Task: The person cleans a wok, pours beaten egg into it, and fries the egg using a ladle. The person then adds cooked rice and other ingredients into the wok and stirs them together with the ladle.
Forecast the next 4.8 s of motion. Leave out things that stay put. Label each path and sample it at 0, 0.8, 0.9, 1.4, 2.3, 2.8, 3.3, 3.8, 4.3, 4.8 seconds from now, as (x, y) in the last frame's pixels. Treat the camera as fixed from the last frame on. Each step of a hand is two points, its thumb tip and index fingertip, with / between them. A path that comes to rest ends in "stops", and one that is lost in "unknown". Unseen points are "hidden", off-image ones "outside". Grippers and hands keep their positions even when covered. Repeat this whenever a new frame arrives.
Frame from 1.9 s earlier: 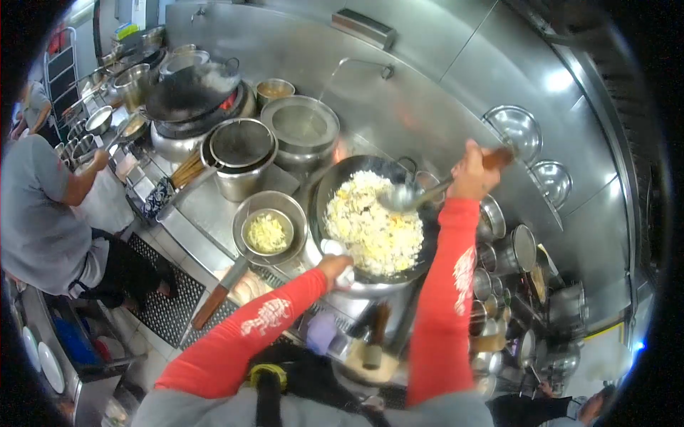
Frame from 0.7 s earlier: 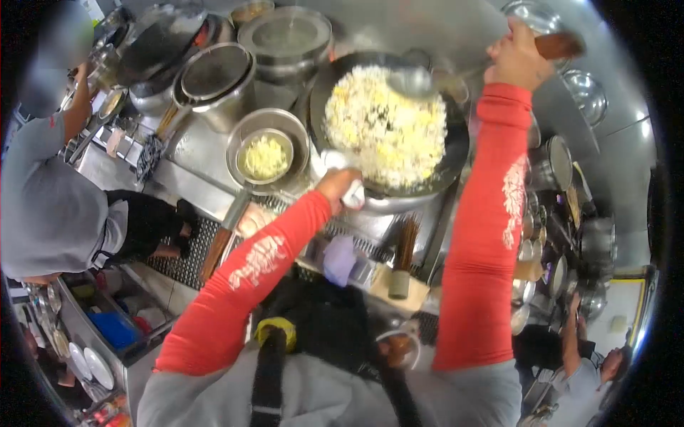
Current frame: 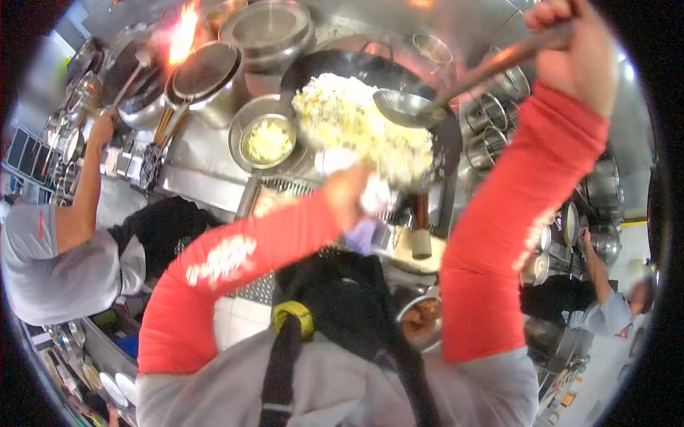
black wok: (370, 120) (361, 110) (371, 107) (369, 114) (380, 88) (369, 88) (373, 89) (383, 89) (381, 87) (382, 119)
metal ladle with wooden handle: (476, 77) (461, 98) (411, 76) (439, 73) (452, 63) (401, 63) (393, 36) (447, 75) (433, 64) (485, 63)
white cloth: (363, 184) (359, 172) (350, 174) (336, 196) (352, 141) (353, 141) (352, 142) (352, 143) (354, 145) (365, 187)
left hand: (376, 167)/(377, 167) (368, 167)/(374, 170) (365, 172)/(369, 174) (357, 192)/(361, 190) (367, 135)/(369, 139) (370, 136)/(370, 139) (370, 139)/(370, 142) (368, 142)/(367, 144) (368, 142)/(368, 143) (379, 163)/(382, 165)
right hand: outside outside outside outside outside (404, 6)/(419, 3) outside (457, 12)/(461, 23) (448, 1)/(453, 10) outside

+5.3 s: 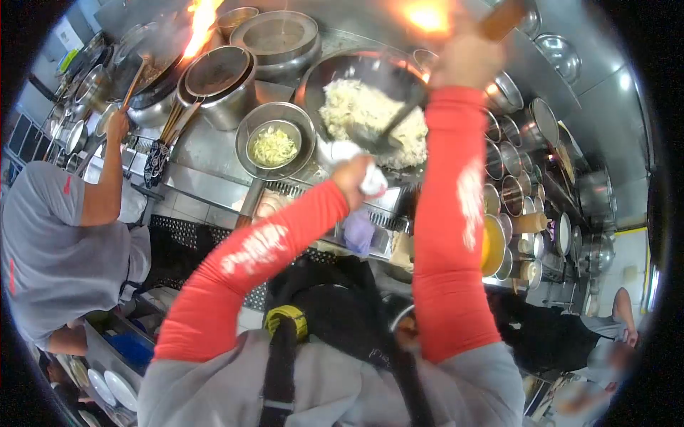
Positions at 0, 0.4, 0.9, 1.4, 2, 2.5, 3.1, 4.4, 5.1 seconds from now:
black wok: (369, 115) (370, 117) (373, 120) (370, 102) (373, 101) (372, 100) (391, 98) (387, 97) (367, 115)
metal ladle with wooden handle: (415, 102) (407, 99) (433, 85) (404, 76) (414, 85) (412, 56) (467, 94) (435, 69) (416, 100)
white cloth: (361, 168) (354, 172) (336, 190) (353, 140) (356, 142) (353, 143) (356, 146) (354, 145) (358, 166)
left hand: (366, 168)/(370, 170) (368, 175)/(371, 175) (358, 192)/(360, 187) (364, 140)/(365, 145) (365, 142)/(367, 148) (365, 140)/(368, 147) (369, 140)/(372, 146) (368, 148)/(369, 148) (367, 172)/(370, 172)
right hand: (505, 12)/(498, 10) (462, 20)/(459, 19) (468, 19)/(468, 20) (446, 5)/(446, 4) (458, 14)/(459, 21) (412, 1)/outside (491, 18)/(491, 25) (480, 20)/(482, 24) (484, 21)/(494, 12)

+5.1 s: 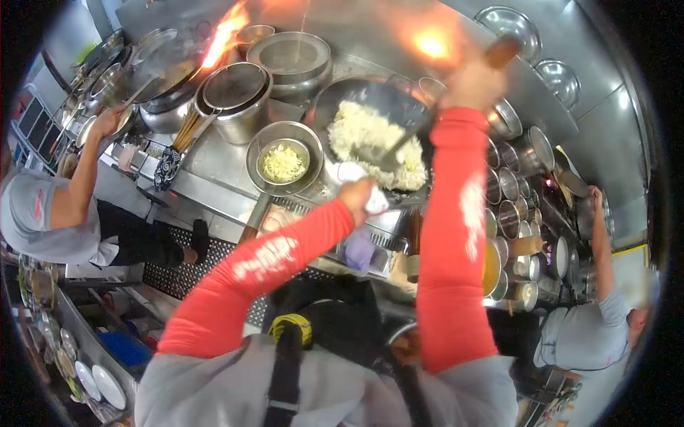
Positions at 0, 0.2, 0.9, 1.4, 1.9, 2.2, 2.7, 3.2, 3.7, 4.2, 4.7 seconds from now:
black wok: (374, 139) (376, 160) (384, 144) (379, 123) (378, 121) (380, 120) (384, 122) (398, 119) (391, 117) (398, 120) (385, 144)
metal ladle with wooden handle: (419, 126) (465, 107) (450, 107) (413, 97) (461, 121) (419, 108) (406, 93) (449, 106) (447, 86) (450, 98) (477, 108)
white cloth: (363, 186) (351, 232) (345, 210) (360, 163) (361, 165) (361, 166) (362, 166) (361, 166) (360, 166) (362, 168) (364, 194)
left hand: (371, 192)/(374, 193) (368, 224)/(371, 225) (363, 206)/(365, 206) (369, 165)/(370, 169) (368, 165)/(369, 172) (371, 163)/(371, 173) (372, 165)/(371, 176) (374, 164)/(373, 167) (373, 162)/(374, 167) (373, 166)/(373, 168) (375, 182)/(377, 183)
right hand: (483, 54)/(493, 44) (512, 42)/(516, 34) (493, 58)/(495, 56) (441, 45)/(441, 46) (474, 47)/(477, 51) (439, 49)/(443, 58) (412, 31)/(420, 34) (480, 65)/(484, 69) (452, 38)/(454, 51) (481, 44)/(481, 48) (511, 32)/(510, 45)

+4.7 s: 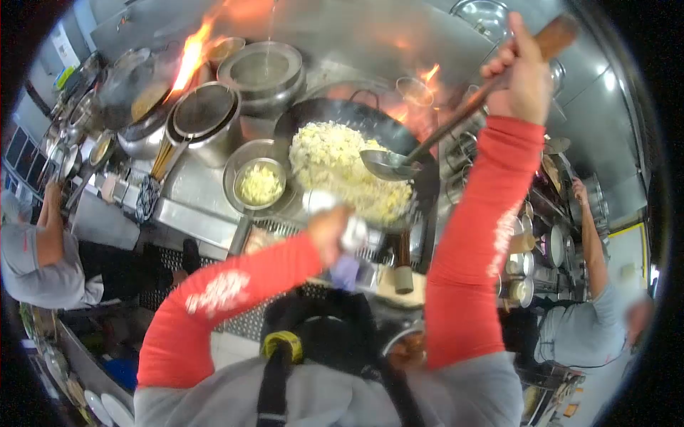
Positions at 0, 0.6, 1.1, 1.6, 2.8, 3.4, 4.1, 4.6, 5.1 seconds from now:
black wok: (357, 163) (352, 166) (343, 177) (343, 155) (346, 135) (352, 133) (363, 137) (345, 175) (345, 167)
metal ladle with wooden handle: (454, 120) (414, 102) (440, 131) (383, 138) (428, 131) (353, 111) (408, 114) (433, 101) (434, 148)
white cloth: (339, 219) (319, 241) (330, 238) (327, 206) (328, 177) (331, 178) (330, 183) (317, 255) (339, 224)
left hand: (349, 205)/(351, 206) (335, 240)/(339, 235) (343, 235)/(346, 235) (344, 206)/(346, 207) (338, 176)/(336, 185) (341, 179)/(340, 185) (346, 183)/(347, 182) (337, 239)/(341, 241) (344, 224)/(350, 226)
right hand: (490, 28)/(490, 44) (458, 38)/(463, 34) (471, 52)/(476, 34) (443, 62)/(446, 53) (465, 52)/(466, 56) (365, 53)/(376, 58) (463, 55)/(461, 56) (489, 31)/(488, 39) (492, 49)/(491, 45)

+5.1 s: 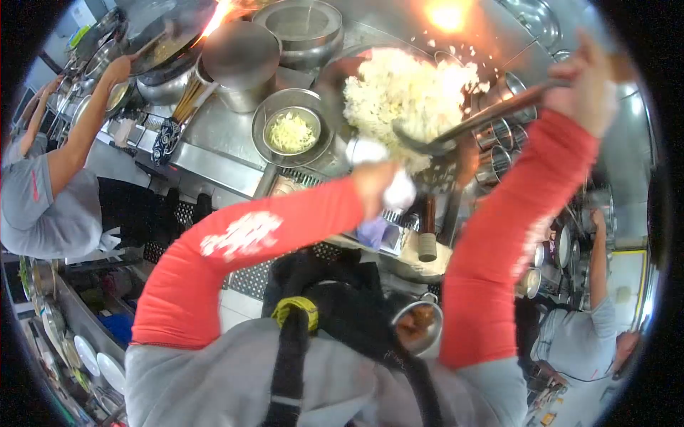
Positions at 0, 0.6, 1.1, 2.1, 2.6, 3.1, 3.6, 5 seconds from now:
black wok: (398, 117) (396, 116) (404, 98) (402, 98) (406, 104) (406, 100) (406, 99) (409, 106)
metal ladle with wooden handle: (492, 112) (445, 115) (422, 163) (448, 195) (439, 168) (427, 156) (424, 102) (443, 170)
white cloth: (385, 174) (352, 187) (379, 137) (376, 137) (377, 138) (377, 137) (375, 138) (370, 163)
left hand: (390, 175)/(396, 178) (372, 188)/(374, 188) (393, 135)/(392, 137) (387, 135)/(388, 138) (390, 135)/(390, 138) (390, 135)/(389, 138) (389, 136)/(388, 139) (387, 170)/(388, 169)
right hand: (554, 39)/(552, 36) (459, 133)/(457, 132) (412, 234)/(430, 198) (454, 257)/(465, 228) (455, 229)/(460, 201) (448, 214)/(450, 189) (435, 146)/(441, 131) (473, 243)/(480, 213)

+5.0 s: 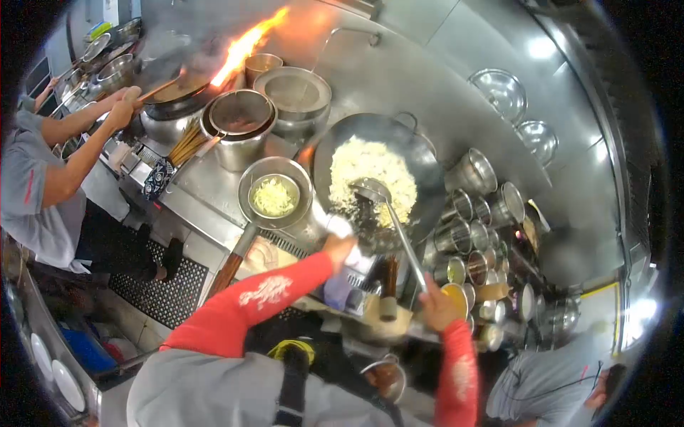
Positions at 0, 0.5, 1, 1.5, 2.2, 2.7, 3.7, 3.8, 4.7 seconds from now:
metal ladle with wooden handle: (404, 240) (495, 200) (390, 219) (387, 234) stops
white cloth: (341, 233) (348, 210) (337, 264) (372, 290) (412, 325) (403, 292) (294, 283) (276, 287) (390, 319)
dark sauce squeeze bottle: (489, 336) (489, 336) (489, 336) (489, 336) (489, 336) (488, 331) (451, 224) (458, 226) (506, 342)
left hand: (355, 239)/(357, 239) (360, 211)/(359, 217) (315, 229)/(360, 252) (372, 308)/(373, 294) (421, 326)/(406, 314) (417, 305)/(398, 265) (313, 298)/(295, 259) (295, 297)/(280, 261) (405, 331)/(386, 293)
right hand: (429, 301)/(435, 275) (493, 282)/(487, 263) (393, 273)/(393, 262) (367, 316)/(377, 304) (465, 318)/(470, 310) (481, 325)/(491, 328) (460, 238)/(471, 222) (456, 243)/(468, 228) (499, 335)/(512, 340)

